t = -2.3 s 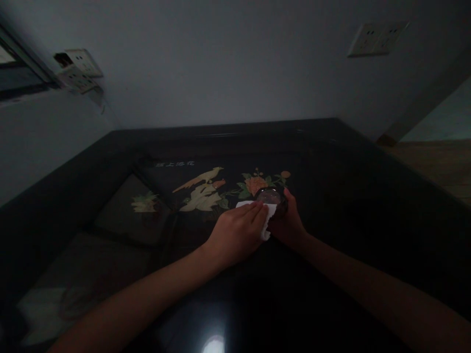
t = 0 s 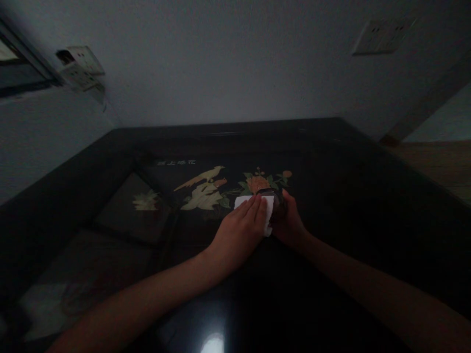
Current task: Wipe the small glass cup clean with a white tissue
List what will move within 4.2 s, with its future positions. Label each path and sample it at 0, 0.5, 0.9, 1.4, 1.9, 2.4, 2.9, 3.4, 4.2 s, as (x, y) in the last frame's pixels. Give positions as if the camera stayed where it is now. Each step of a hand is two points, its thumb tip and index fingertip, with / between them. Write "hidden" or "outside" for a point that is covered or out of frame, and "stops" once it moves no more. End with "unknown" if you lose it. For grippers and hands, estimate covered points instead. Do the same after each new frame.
white tissue: (259, 210) (270, 213) (260, 207) (266, 223) (267, 208) (262, 217) (269, 213) (259, 214) (264, 209)
left hand: (259, 221)/(266, 202) (267, 228)/(280, 206) (257, 220)/(267, 198) (263, 233)/(273, 209) (256, 227)/(274, 200) (255, 228)/(267, 204) (263, 228)/(277, 203) (254, 223)/(262, 201) (262, 225)/(276, 201)

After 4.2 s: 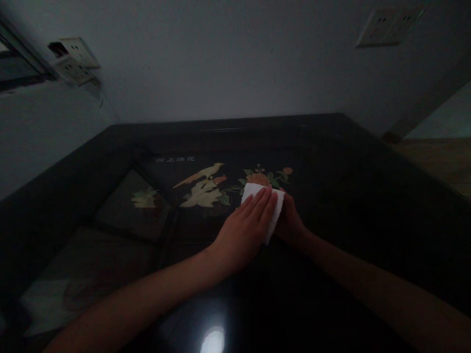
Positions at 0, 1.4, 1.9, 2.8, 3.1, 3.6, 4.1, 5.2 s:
small glass cup: hidden (279, 205) (275, 201) (278, 204) (274, 202) (273, 196) (276, 202) hidden
white tissue: (265, 207) (268, 204) (262, 200) (267, 202) (258, 211) (270, 224) (259, 212) (269, 214)
left hand: (262, 223)/(276, 198) (257, 221)/(271, 196) (252, 214)/(265, 189) (254, 216)/(268, 193) (253, 225)/(262, 203) (263, 238)/(276, 215) (253, 223)/(265, 203) (266, 230)/(280, 206)

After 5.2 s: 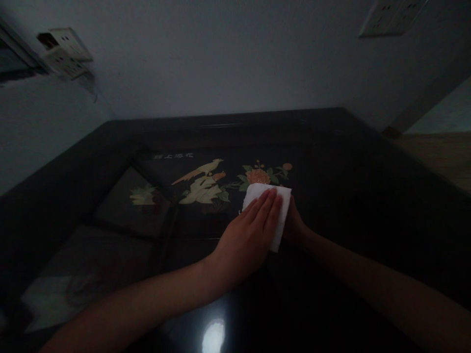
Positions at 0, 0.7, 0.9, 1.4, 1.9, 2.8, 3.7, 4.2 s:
small glass cup: hidden (272, 190) (274, 194) (280, 204) (277, 204) (271, 204) (275, 198) (275, 197)
white tissue: (270, 210) (271, 218) (271, 212) (266, 202) (269, 208) (258, 194) stops
left hand: (267, 226)/(281, 202) (266, 235)/(281, 209) (267, 227)/(282, 202) (260, 215)/(274, 193) (266, 222)/(283, 200) (250, 204)/(266, 185) (255, 204)/(267, 180) (257, 206)/(263, 179)
right hand: (277, 187)/(261, 195) (278, 183)/(260, 196) (279, 185)/(263, 197) (278, 185)/(263, 190) (278, 184)/(265, 193) (279, 185)/(260, 194) (284, 181)/(263, 184) (287, 180)/(265, 182)

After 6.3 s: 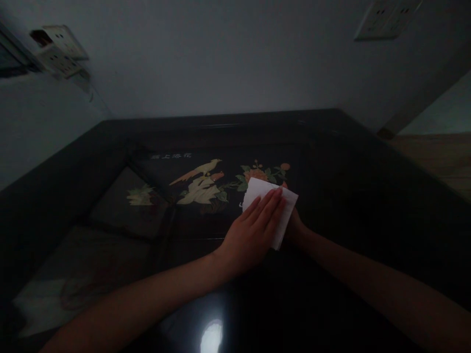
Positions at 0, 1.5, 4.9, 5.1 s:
white tissue: (272, 208) (270, 215) (272, 228) (273, 230)
left hand: (270, 226)/(284, 203) (270, 231)/(283, 205) (268, 211)/(263, 191) (265, 211)/(265, 192)
right hand: (276, 185)/(262, 195) (278, 185)/(261, 196) (285, 187)/(292, 164) (281, 191)/(287, 167)

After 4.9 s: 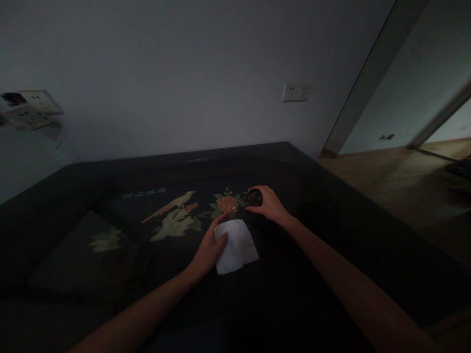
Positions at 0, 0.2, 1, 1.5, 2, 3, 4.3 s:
white tissue: (235, 246) (236, 247) (238, 249) (241, 251) (268, 241) (265, 238) (267, 237)
left hand: (230, 231)/(227, 215) (228, 231)/(228, 216) (229, 236)/(233, 220) (235, 238)/(236, 216) (253, 229)/(260, 224) (269, 255)/(263, 226) (264, 259)/(263, 231)
right hand: (246, 209)/(249, 189) (244, 212)/(246, 192) (244, 213)/(246, 192) (249, 213)/(252, 209) (272, 224)/(272, 214) (270, 244)/(265, 223) (275, 240)/(269, 220)

